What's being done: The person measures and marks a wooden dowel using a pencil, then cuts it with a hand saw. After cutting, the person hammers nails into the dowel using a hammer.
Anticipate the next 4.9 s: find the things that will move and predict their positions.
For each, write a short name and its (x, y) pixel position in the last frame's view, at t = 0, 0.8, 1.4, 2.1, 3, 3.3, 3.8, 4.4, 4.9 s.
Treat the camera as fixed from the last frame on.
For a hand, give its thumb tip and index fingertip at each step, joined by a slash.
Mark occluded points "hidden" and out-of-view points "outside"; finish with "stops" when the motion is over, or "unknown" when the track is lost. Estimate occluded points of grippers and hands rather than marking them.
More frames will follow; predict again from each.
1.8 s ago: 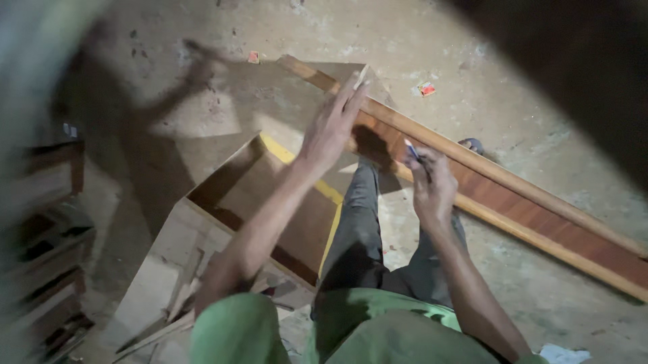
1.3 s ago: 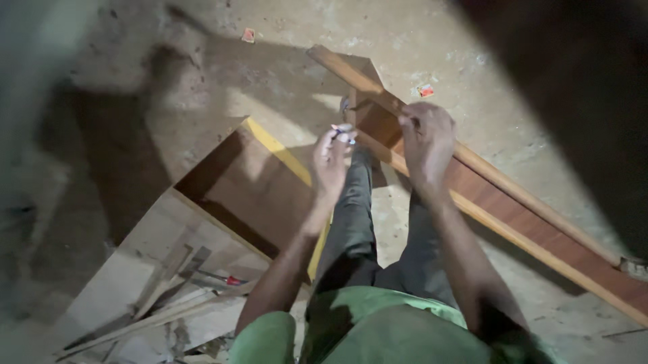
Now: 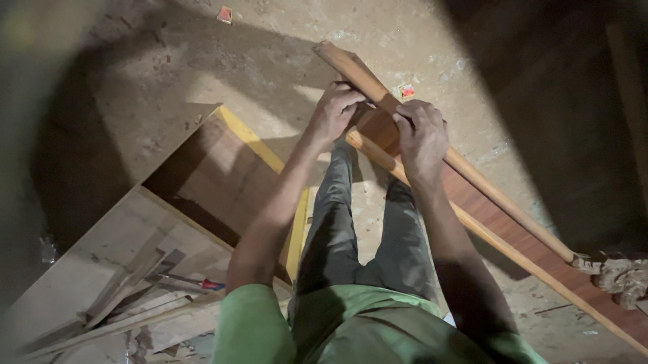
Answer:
long wooden dowel strip: (448, 156) (443, 154) (445, 155) (488, 183) outside outside outside outside outside
left hand: (355, 104)/(363, 97) (363, 101)/(368, 94) (324, 103)/(327, 94) (408, 175)/(420, 164) outside outside outside outside outside
right hand: (397, 116)/(402, 111) (396, 115)/(400, 109) (392, 119)/(402, 106) (471, 142)/(513, 93) outside outside outside outside outside

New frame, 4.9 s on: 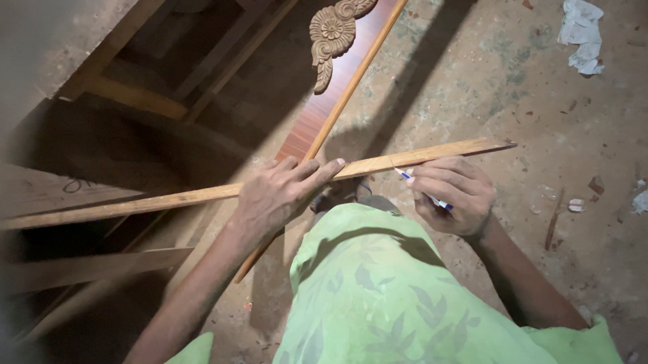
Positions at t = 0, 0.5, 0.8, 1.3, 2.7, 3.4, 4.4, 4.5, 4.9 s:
long wooden dowel strip: (265, 186) (265, 185) (266, 184) (267, 185) (354, 92) outside outside outside outside
blue and white pencil: (423, 189) (422, 188) (423, 186) (424, 185) (581, 36) outside outside outside outside
left hand: (318, 188)/(341, 160) (318, 186)/(340, 159) (321, 184)/(341, 159) (321, 183)/(340, 160) (424, 97)/(433, 81) outside outside outside outside
right hand: (420, 186)/(415, 180) (420, 185)/(414, 178) (421, 184)/(416, 177) (421, 182)/(415, 177) (523, 71)/(526, 58) outside outside outside outside

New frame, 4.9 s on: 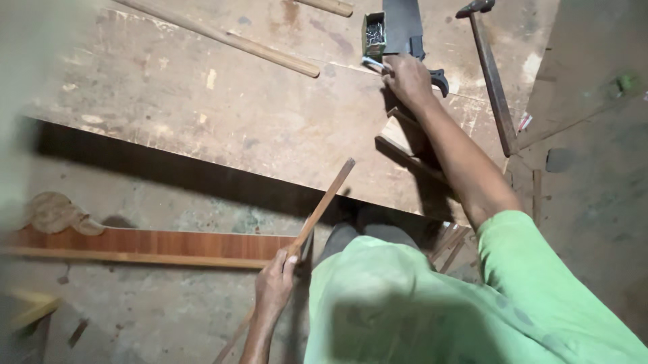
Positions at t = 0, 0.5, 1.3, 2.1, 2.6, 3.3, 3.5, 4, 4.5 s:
long wooden dowel strip: (283, 263) (294, 226) (276, 182) (277, 178) (277, 177) (262, 155) (277, 162) (283, 163) (283, 163)
wooden miter box: (415, 147) (409, 156) (396, 182) (397, 180) (398, 179) (386, 190) (388, 191) (391, 191) (394, 191)
left hand: (293, 258)/(291, 252) (317, 214)/(314, 204) (344, 182)/(333, 175) (360, 178)/(353, 164) (360, 176)/(351, 164) (348, 171)/(342, 160) (351, 178)/(340, 166) (356, 180)/(343, 166) (385, 181)/(379, 165)
right hand: (387, 75)/(385, 61) (424, 182)/(438, 140) (424, 169)/(423, 159) (439, 166)/(434, 155) (439, 165)/(434, 153) (421, 183)/(420, 169) stops

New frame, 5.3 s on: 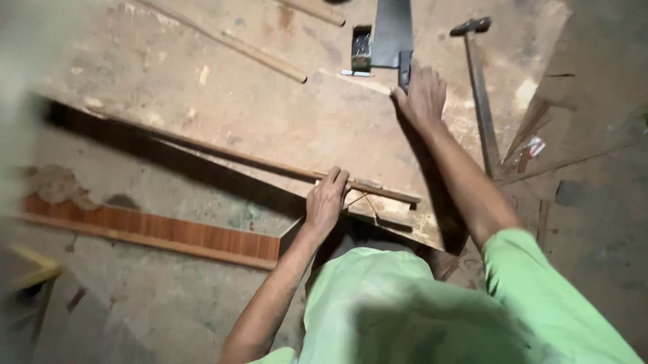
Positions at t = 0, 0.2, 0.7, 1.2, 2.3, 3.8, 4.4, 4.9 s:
long wooden dowel strip: (243, 157) (263, 165) (260, 156) (271, 154) (274, 154) (274, 156) (269, 151) (287, 156)
wooden miter box: (375, 205) (376, 207) (378, 200) (382, 193) (381, 188) stops
hand saw with black handle: (393, 28) (415, 76) (408, 162) (376, 199) (375, 191) (406, 235) (408, 237) (379, 199)
left hand: (347, 186)/(346, 175) (350, 187)/(349, 176) (357, 178)/(354, 170) (357, 174)/(351, 160) (354, 170)/(349, 155) (352, 168)/(347, 151) (355, 164)/(345, 151) (352, 164)/(339, 154)
right hand: (392, 87)/(413, 56) (416, 68)/(422, 61) (426, 240)/(427, 244) (412, 262)/(411, 243) (414, 248)/(410, 244) (444, 299)/(443, 282) (447, 306)/(448, 287) (417, 252)/(414, 246)

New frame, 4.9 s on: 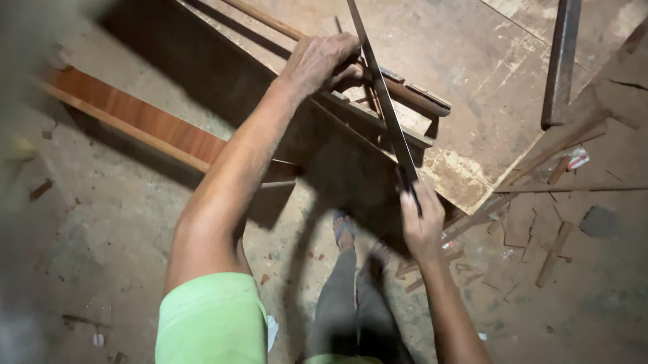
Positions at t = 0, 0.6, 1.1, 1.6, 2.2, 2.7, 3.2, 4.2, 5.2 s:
long wooden dowel strip: (283, 28) (274, 20) (274, 21) (276, 22) (269, 17) (271, 18) (280, 23) (274, 17) (273, 17)
hand saw with black handle: (383, 96) (382, 84) (391, 106) (396, 125) (390, 109) (394, 121) (396, 127) (411, 157) (408, 169)
left hand: (362, 68)/(349, 51) (365, 69)/(356, 45) (366, 70)/(361, 45) (367, 67)/(358, 46) (366, 66)/(357, 45) (368, 67)/(358, 44) (363, 64)/(362, 40) (364, 59)/(362, 42) (364, 62)/(358, 45)
right hand: (409, 197)/(408, 191) (411, 200)/(411, 190) (419, 223)/(422, 210) (417, 232)/(422, 222) (415, 214)/(419, 199) (422, 227)/(428, 212) (423, 237)/(427, 225) (432, 253)/(435, 242) (428, 262)/(432, 244)

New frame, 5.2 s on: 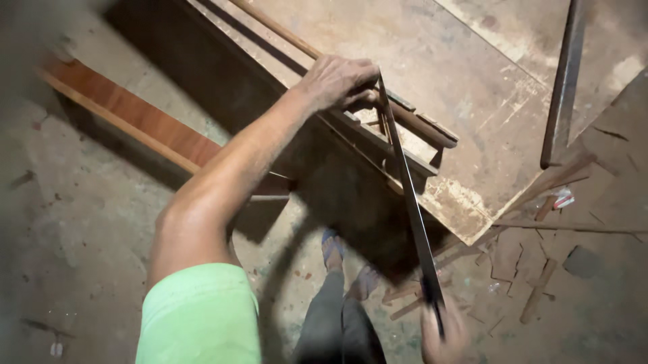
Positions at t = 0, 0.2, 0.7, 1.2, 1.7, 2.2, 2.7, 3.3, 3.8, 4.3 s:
hand saw with black handle: (410, 197) (383, 97) (382, 91) (382, 94) (382, 91) (383, 90) (384, 88) (389, 133) (386, 127) (387, 133)
left hand: (376, 90)/(372, 74) (374, 92)/(372, 73) (367, 83)/(375, 67) (369, 86)/(369, 72) (370, 84)/(374, 68) (365, 80)/(373, 70) (364, 82)/(372, 70) (364, 81)/(371, 73) (364, 86)/(371, 72) (361, 88)/(367, 74)
right hand: (425, 292)/(429, 274) (405, 211)/(411, 193) (405, 199)/(410, 177) (405, 206)/(410, 184) (402, 203)/(407, 183) (404, 205)/(410, 185) (400, 195)/(407, 174) (409, 241)/(416, 221) (407, 242)/(412, 221) (401, 228)/(410, 204)

